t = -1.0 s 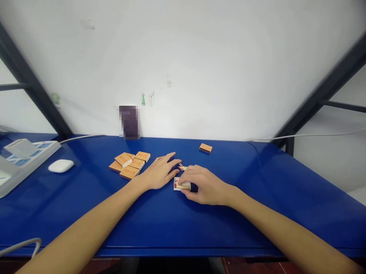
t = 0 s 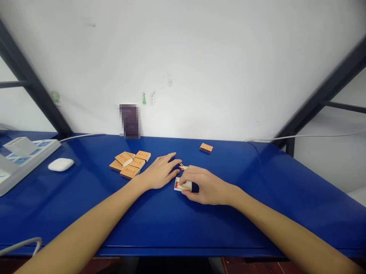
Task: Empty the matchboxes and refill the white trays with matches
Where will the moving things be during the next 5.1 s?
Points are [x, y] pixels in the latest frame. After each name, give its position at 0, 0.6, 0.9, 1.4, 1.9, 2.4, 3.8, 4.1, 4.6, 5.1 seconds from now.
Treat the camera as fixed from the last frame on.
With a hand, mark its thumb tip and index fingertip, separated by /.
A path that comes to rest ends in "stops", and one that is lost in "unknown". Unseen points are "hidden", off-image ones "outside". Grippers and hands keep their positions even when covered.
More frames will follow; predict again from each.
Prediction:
white matchbox tray: [182, 185] [182, 184] [183, 185] [183, 185] [183, 185] [183, 185] [181, 184] [186, 180] [188, 183] [189, 182]
bunch of red-tipped matches: [184, 167] [184, 167] [184, 167] [184, 169] [184, 169] [191, 171] [196, 176] [198, 175] [198, 171] [198, 166]
left hand: [178, 170]/[182, 162] [179, 170]/[182, 162] [180, 170]/[182, 163] [175, 166]/[180, 166] [176, 166]/[177, 169] [176, 167]/[175, 171] [183, 195]/[181, 181] [186, 188]/[186, 178] [187, 189]/[192, 182] [188, 183]/[199, 179]
right hand: [184, 191]/[181, 189] [184, 190]/[183, 188] [193, 168]/[189, 166] [186, 172]/[184, 168] [190, 169]/[184, 169] [196, 171]/[192, 172] [201, 180]/[202, 179] [202, 179]/[201, 178] [202, 175]/[203, 175] [202, 171]/[205, 171]

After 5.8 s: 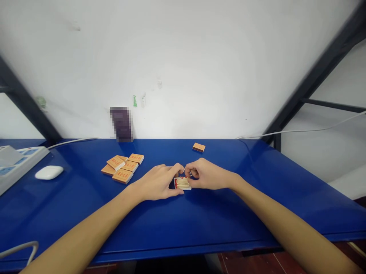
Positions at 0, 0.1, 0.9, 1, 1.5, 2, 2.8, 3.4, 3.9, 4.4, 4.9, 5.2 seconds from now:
left hand: [183, 192]/[180, 177] [184, 193]/[182, 177] [185, 193]/[177, 185] [184, 192]/[177, 185] [180, 193]/[178, 181] [179, 193]/[185, 176] [178, 188]/[180, 179] [180, 187]/[177, 179] [179, 187]/[180, 179] [178, 188]/[176, 180] stops
right hand: [190, 182]/[190, 182] [187, 185]/[190, 184] [190, 184]/[192, 182] [191, 184]/[194, 182] [190, 183]/[192, 187] [194, 174]/[187, 171] [194, 173]/[195, 175] [185, 184]/[188, 184] [185, 185]/[188, 184] [184, 178]/[183, 178] [185, 179]/[187, 180] [184, 179]/[187, 179]

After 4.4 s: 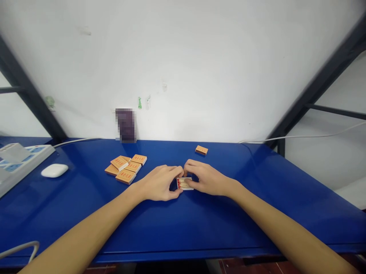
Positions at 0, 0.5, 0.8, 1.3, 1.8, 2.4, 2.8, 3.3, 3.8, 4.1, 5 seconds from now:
white matchbox tray: [185, 183] [185, 185] [185, 185] [184, 184] [182, 181] [180, 179] [173, 171] [174, 172] [173, 173] [176, 169] hidden
orange matchbox sleeve: [201, 150] [201, 150] [201, 150] [202, 150] [202, 149] [194, 163] [186, 175] [186, 172] [184, 172] [186, 167] [180, 173]
bunch of red-tipped matches: [184, 183] [184, 185] [184, 185] [183, 183] [182, 181] [181, 179] [173, 171] [174, 172] [173, 173] [176, 168] hidden
right hand: [186, 180]/[186, 181] [187, 181]/[190, 183] [187, 181]/[189, 182] [197, 158]/[195, 157] [200, 156]/[198, 143] [202, 160]/[196, 151] [183, 181]/[176, 163] [182, 178]/[180, 164] [182, 178]/[178, 166] [184, 173]/[180, 161] [183, 179]/[175, 173]

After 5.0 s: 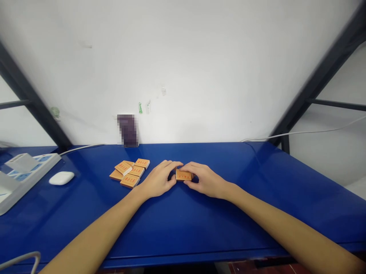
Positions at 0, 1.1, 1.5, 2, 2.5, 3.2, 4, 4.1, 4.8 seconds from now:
white matchbox tray: hidden hidden hidden hidden hidden [174, 171] [177, 164] stops
orange matchbox sleeve: [184, 175] [193, 162] [191, 164] [188, 166] [181, 172] [182, 170] [189, 162] [191, 160] [200, 155]
left hand: [175, 175]/[184, 166] [219, 236]/[232, 238] [228, 260]/[232, 231] [174, 170]/[174, 169] [173, 173]/[177, 170] [175, 171]/[179, 166] [173, 164]/[174, 161] [173, 164]/[174, 161] [174, 167]/[174, 164]
right hand: [187, 181]/[179, 175] [192, 165]/[190, 159] [191, 166]/[189, 161] [189, 170]/[191, 167] [184, 177]/[181, 168] [186, 175]/[182, 167] [191, 167]/[188, 158] [193, 165]/[190, 155] [203, 158]/[200, 151]

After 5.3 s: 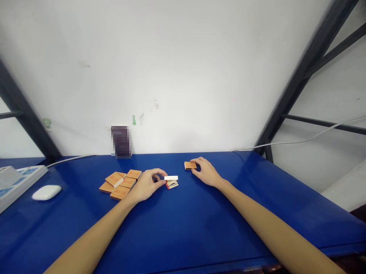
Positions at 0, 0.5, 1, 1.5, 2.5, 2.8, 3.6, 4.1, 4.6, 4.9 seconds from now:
white matchbox tray: [171, 178] [170, 178] [170, 176] [166, 169] [162, 156] stops
orange matchbox sleeve: [190, 165] [191, 165] [190, 165] [183, 160] stops
orange matchbox sleeve: [114, 179] [114, 179] [114, 179] [114, 179] hidden hidden [129, 189] [159, 198] [168, 174] [168, 174]
white matchbox tray: hidden hidden hidden hidden hidden hidden [134, 188] [165, 197] [163, 190] [162, 186]
left hand: [167, 181]/[168, 178] [167, 180]/[167, 177] [167, 179]/[166, 176] [164, 171]/[161, 170] [123, 164]/[122, 177] [120, 161]/[119, 177] [129, 158]/[135, 171] [157, 170]/[160, 170] [163, 186]/[166, 169] [163, 183]/[163, 170]
right hand: [194, 169]/[190, 162] [194, 169]/[189, 161] [193, 169]/[188, 163] [187, 163]/[184, 163] [177, 166]/[170, 161] [184, 173]/[178, 163] [172, 192]/[173, 183] [165, 202]/[160, 195] [172, 180]/[176, 171] [173, 178]/[174, 172]

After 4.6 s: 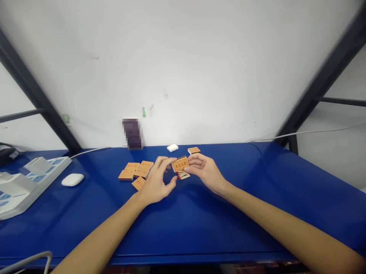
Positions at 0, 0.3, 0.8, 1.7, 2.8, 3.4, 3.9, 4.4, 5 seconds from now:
orange matchbox sleeve: [180, 164] [179, 164] [180, 165] [190, 169] [196, 170] [196, 169] [198, 168] [198, 164] [193, 163]
white matchbox tray: [175, 180] [174, 176] [172, 169] [182, 173] [184, 173] [184, 171] [185, 172] [184, 170] [180, 168]
bunch of red-tipped matches: hidden hidden [172, 169] [182, 174] [185, 175] [186, 177] [187, 180] stops
left hand: [174, 176]/[177, 160] [174, 173]/[174, 161] [176, 173]/[176, 161] [178, 177]/[183, 169] [177, 175]/[179, 174] [177, 175]/[178, 175] [177, 175]/[179, 175] [176, 174]/[178, 175] [174, 170]/[173, 169]
right hand: [184, 170]/[188, 162] [185, 168]/[186, 162] [185, 168]/[184, 165] [191, 170]/[189, 165] [198, 172]/[197, 167] [199, 172]/[197, 167] [201, 170]/[199, 165] [201, 165]/[199, 162] [196, 164]/[192, 160]

